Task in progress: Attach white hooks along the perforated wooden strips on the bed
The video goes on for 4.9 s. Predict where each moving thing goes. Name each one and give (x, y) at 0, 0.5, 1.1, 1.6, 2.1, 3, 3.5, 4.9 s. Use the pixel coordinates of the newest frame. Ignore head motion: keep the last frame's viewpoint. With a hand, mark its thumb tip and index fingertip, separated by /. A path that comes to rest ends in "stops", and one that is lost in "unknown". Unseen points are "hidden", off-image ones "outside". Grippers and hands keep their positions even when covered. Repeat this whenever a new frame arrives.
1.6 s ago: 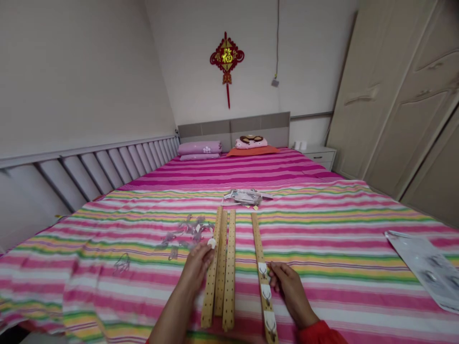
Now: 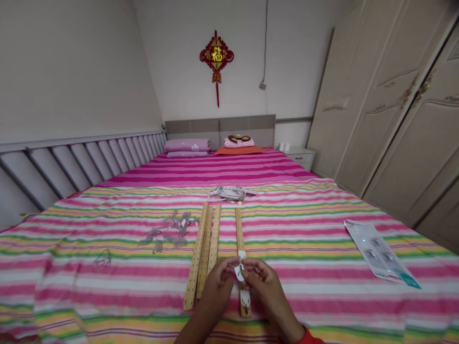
white adhesive hook: (239, 272) (244, 262) (243, 235) (241, 230) (241, 234) (240, 234) (239, 236) (241, 240)
left hand: (233, 277)/(239, 260) (238, 259)/(238, 260) (242, 237)/(241, 237) (240, 235)/(239, 234) (239, 238)/(238, 237) (239, 239)/(238, 238) (239, 241)/(237, 239) (187, 216)/(183, 219)
right hand: (243, 269)/(244, 263) (246, 265)/(246, 258) (248, 237)/(247, 239) (245, 237)/(246, 238) (242, 234)/(244, 238) (242, 235)/(244, 240) stops

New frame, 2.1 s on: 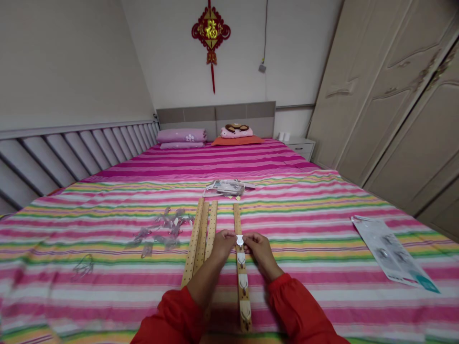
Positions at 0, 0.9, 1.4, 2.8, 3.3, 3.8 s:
white adhesive hook: hidden hidden hidden hidden (165, 215) (204, 239)
left hand: (238, 239)/(236, 237) (238, 239)/(236, 239) (237, 241)/(235, 239) (179, 215)/(176, 218) (164, 215)/(165, 212) (206, 230)/(206, 231)

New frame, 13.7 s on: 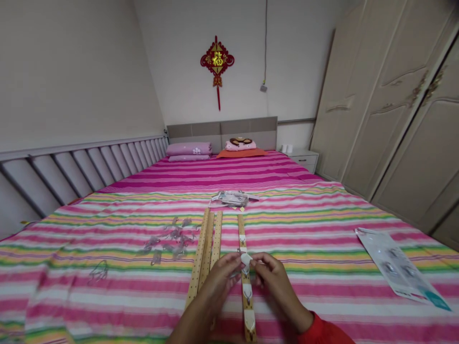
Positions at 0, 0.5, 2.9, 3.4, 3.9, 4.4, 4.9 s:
white adhesive hook: (246, 259) (246, 254) (242, 228) stops
left hand: (244, 257)/(243, 254) (246, 251)/(241, 251) (240, 229)/(241, 230) (242, 225)/(241, 226) (243, 232)/(243, 236) (159, 260)/(159, 258) (155, 260)/(154, 265)
right hand: (250, 258)/(250, 261) (252, 257)/(247, 254) (243, 225)/(246, 228) (243, 223)/(247, 229) (248, 232)/(249, 238) (256, 254)/(258, 252) (257, 257)/(259, 254)

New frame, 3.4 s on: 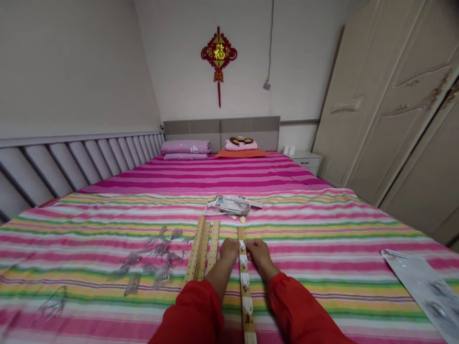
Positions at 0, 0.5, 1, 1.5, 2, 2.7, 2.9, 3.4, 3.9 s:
clear adhesive hook: hidden hidden hidden (128, 290) (190, 293) (243, 304) (242, 297) (245, 247) (243, 232)
left hand: (242, 238)/(241, 239) (244, 251)/(244, 257) (132, 292)/(133, 288) (128, 289)/(127, 296) (175, 309)/(181, 301) (242, 335)/(245, 325) (232, 290)/(234, 284) (244, 243)/(241, 246) (240, 231)/(241, 231)
right hand: (244, 238)/(248, 246) (251, 253)/(251, 260) (261, 285)/(263, 281) (263, 290)/(265, 284) (220, 325)/(223, 315) (244, 312)/(246, 316) (247, 301)/(250, 306) (249, 247)/(252, 249) (247, 229)/(247, 231)

